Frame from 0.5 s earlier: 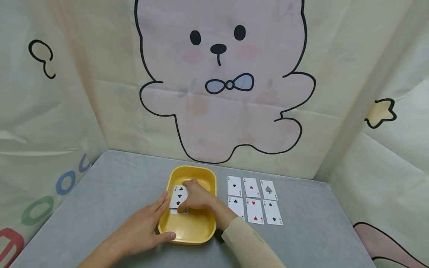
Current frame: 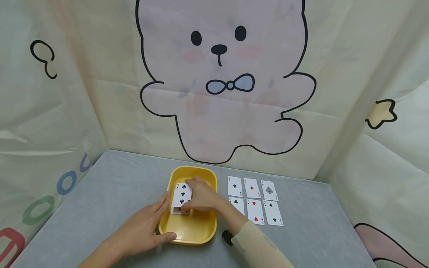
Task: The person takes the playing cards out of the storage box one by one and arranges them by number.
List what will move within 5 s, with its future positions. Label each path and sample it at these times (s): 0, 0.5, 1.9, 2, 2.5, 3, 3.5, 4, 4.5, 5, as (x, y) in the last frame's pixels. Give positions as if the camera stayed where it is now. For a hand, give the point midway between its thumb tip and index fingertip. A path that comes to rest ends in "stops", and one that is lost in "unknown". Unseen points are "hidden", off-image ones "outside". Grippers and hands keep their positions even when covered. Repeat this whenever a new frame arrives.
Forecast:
three of clubs card: (182, 195) (191, 197) (230, 220) (231, 223) (240, 236) stops
right hand: (184, 196) (193, 199) (232, 223) (233, 225) (242, 239) (241, 243) (241, 242) (240, 243) (235, 217) (206, 202)

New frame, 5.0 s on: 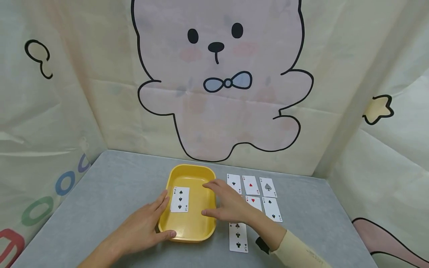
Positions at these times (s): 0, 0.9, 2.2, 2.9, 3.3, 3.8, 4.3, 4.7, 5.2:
three of spades card: (180, 199) (180, 199) (179, 197) (180, 196) (179, 197) (178, 196) (182, 190) (192, 192) (207, 200)
right hand: (205, 200) (181, 194) (182, 196) (181, 194) (180, 200) (180, 199) (182, 193) (193, 194) (209, 202)

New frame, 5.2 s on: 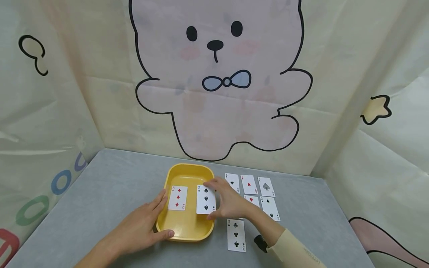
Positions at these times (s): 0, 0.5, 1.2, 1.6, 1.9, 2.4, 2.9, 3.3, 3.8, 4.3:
three of spades card: (206, 199) (223, 210) (247, 222) (255, 231) (258, 236) stops
right hand: (207, 201) (223, 213) (248, 226) (257, 235) (259, 240) (260, 241) (261, 236) (255, 213) (228, 195) (206, 187)

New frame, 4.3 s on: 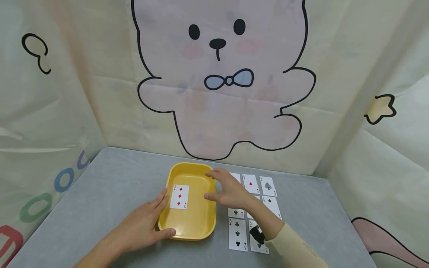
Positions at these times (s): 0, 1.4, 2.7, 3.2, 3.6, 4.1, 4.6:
three of diamonds card: (180, 197) (179, 196) (178, 198) (177, 197) (179, 194) (187, 190) (202, 192)
right hand: (208, 186) (183, 196) (178, 200) (178, 200) (180, 197) (187, 193) (203, 194)

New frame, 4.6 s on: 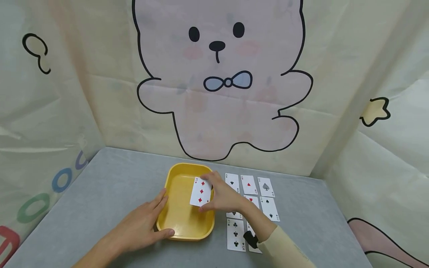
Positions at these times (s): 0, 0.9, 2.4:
three of diamonds card: (201, 192) (234, 207) (278, 236)
right hand: (202, 194) (234, 210) (279, 239)

